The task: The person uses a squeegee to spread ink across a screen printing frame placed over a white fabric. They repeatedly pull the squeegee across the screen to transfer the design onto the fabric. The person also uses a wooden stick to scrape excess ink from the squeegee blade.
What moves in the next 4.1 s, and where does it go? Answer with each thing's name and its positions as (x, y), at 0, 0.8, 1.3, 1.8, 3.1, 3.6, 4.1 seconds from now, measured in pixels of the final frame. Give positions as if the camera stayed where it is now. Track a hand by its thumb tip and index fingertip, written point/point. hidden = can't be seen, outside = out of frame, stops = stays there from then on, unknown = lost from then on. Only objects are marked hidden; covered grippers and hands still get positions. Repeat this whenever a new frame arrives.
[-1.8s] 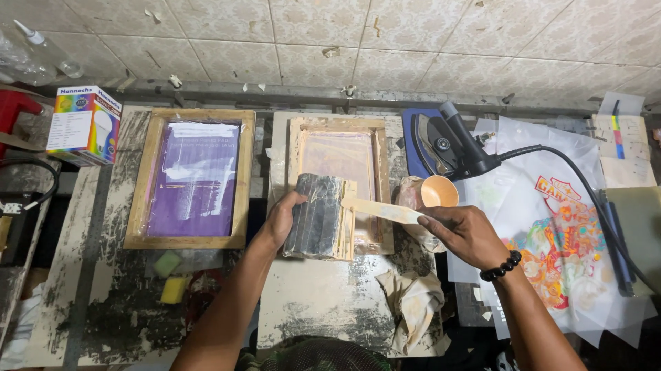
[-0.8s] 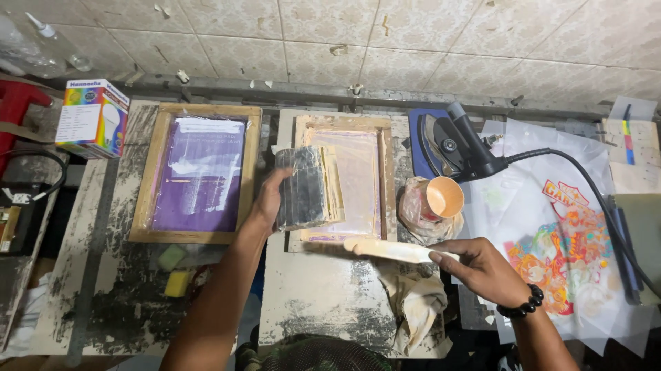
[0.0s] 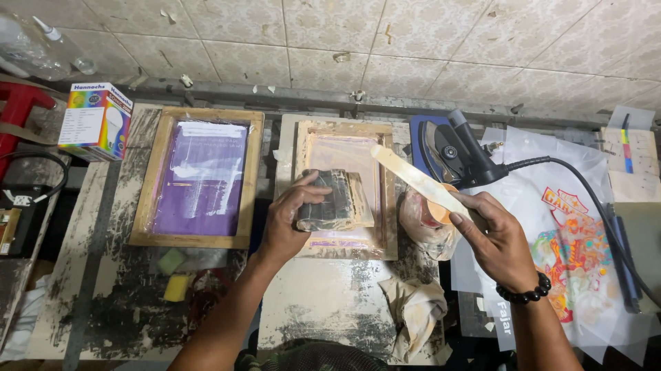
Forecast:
black squeegee with ink-covered blade: (334, 201) (317, 191) (322, 196) (321, 201) (293, 220) stops
flat wooden stick: (419, 182) (407, 236) (400, 226) (406, 205) (364, 177) (353, 183) (349, 186)
left hand: (331, 212)/(322, 205) (310, 204)/(309, 206) (310, 218)/(312, 212) (304, 239)/(312, 224) (272, 238)/(275, 241) stops
right hand: (447, 213)/(446, 192) (448, 250)/(437, 237) (450, 241)/(440, 227) (457, 220)/(447, 204) (380, 202)/(376, 192) (367, 204)/(363, 204) (361, 207)/(362, 202)

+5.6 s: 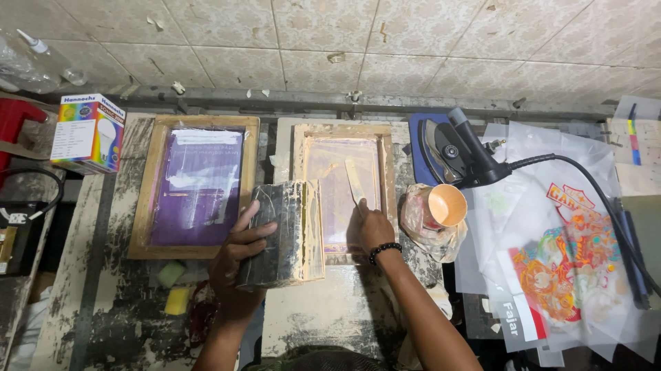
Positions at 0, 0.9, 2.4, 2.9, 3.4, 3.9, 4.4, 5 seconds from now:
black squeegee with ink-covered blade: (283, 234) (275, 241) (292, 238) (315, 221) (332, 223) (350, 177) (347, 142) (337, 165)
flat wooden stick: (356, 189) (362, 183) (403, 221) (455, 220) (450, 226) stops
left hand: (259, 258)/(266, 251) (254, 264)/(255, 262) (279, 254)/(277, 252) (308, 236)/(290, 226) (332, 223)/(326, 222) (314, 215)/(303, 216) stops
right hand: (368, 221)/(362, 203) (368, 201)/(366, 204) (418, 263)/(430, 263) (465, 237)/(476, 237) (339, 267)/(335, 229) (366, 198)/(364, 192) (360, 154)/(360, 145) (349, 169)/(343, 169)

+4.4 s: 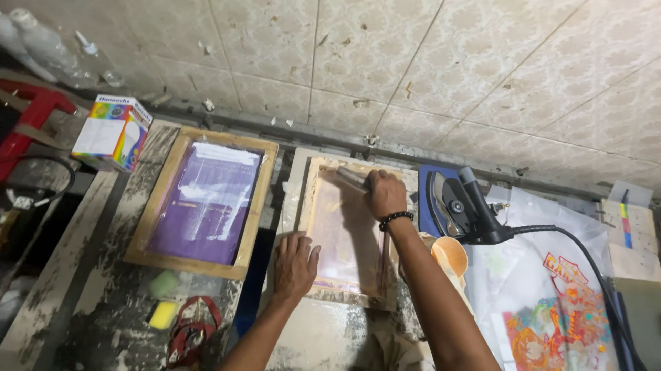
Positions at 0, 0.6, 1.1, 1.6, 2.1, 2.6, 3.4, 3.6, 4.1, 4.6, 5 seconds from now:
black squeegee with ink-covered blade: (359, 180) (347, 201) (351, 211) (345, 198) (350, 207) (347, 195) (346, 234) (345, 189) (348, 202) (345, 188) (342, 235)
right hand: (370, 193)/(371, 185) (359, 206)/(352, 206) (354, 221)/(351, 218) (364, 202)/(360, 202) (358, 217)/(355, 216) (364, 198)/(357, 199) (364, 242)/(362, 237) (364, 196)/(361, 195) (360, 208)/(355, 207) (362, 194)/(361, 192) (361, 243)/(360, 239)

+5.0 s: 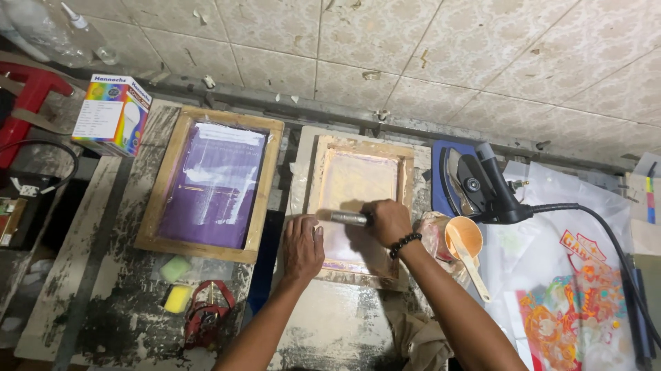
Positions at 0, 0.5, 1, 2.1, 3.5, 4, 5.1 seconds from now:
black squeegee with ink-covered blade: (351, 217) (355, 213) (349, 226) (353, 223) (358, 203) (356, 180) (354, 180)
right hand: (371, 226)/(370, 222) (374, 216)/(372, 215) (369, 230)/(365, 230) (371, 230)/(369, 227) (365, 208)/(363, 207) (374, 182)/(369, 181) (371, 183)/(367, 180)

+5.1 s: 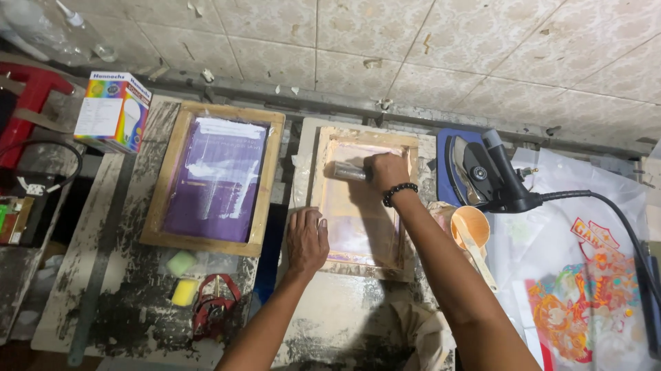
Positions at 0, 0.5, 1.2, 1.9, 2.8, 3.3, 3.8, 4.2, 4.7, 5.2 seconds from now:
black squeegee with ink-covered blade: (356, 171) (361, 176) (358, 172) (379, 192) (424, 132) (412, 134) (375, 159) (358, 180) (357, 163) (357, 181)
wooden screen frame with peach ink: (365, 201) (365, 201) (365, 201) (365, 201) (373, 184) (374, 193) (363, 202) stops
left hand: (324, 219)/(322, 220) (324, 219)/(322, 219) (325, 219)/(323, 218) (339, 273)/(327, 248) (326, 236)/(323, 219) (329, 255)/(329, 237) (335, 267)/(327, 238) (326, 225)/(319, 207) stops
right hand: (373, 174)/(370, 170) (369, 182)/(369, 182) (377, 172)/(375, 170) (382, 209)/(382, 202) (416, 149)/(426, 132) (404, 150)/(413, 133) (385, 173)/(383, 165) (368, 187)/(366, 185) (374, 168)/(371, 166) (375, 189)/(372, 189)

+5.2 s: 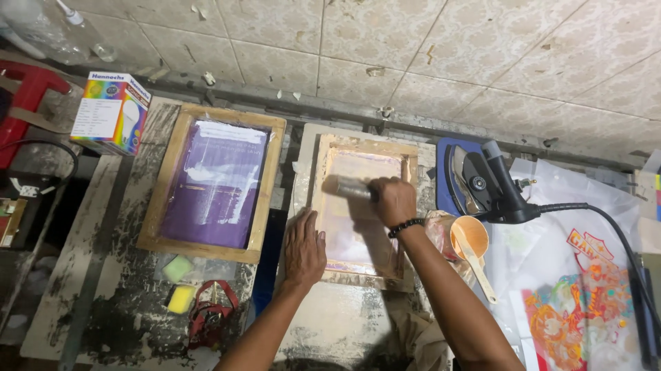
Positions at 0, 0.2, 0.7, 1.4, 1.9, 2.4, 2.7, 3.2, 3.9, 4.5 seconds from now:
black squeegee with ink-covered blade: (357, 189) (359, 202) (358, 182) (358, 219) (354, 194) (359, 187) (359, 202) (359, 229) (360, 177) (358, 207)
right hand: (375, 197)/(372, 197) (364, 209)/(360, 207) (374, 184)/(371, 184) (367, 225)/(361, 226) (366, 204)/(367, 200) (370, 194)/(366, 193) (379, 209)/(377, 204) (377, 237)/(372, 236) (377, 187)/(374, 182) (379, 213)/(376, 210)

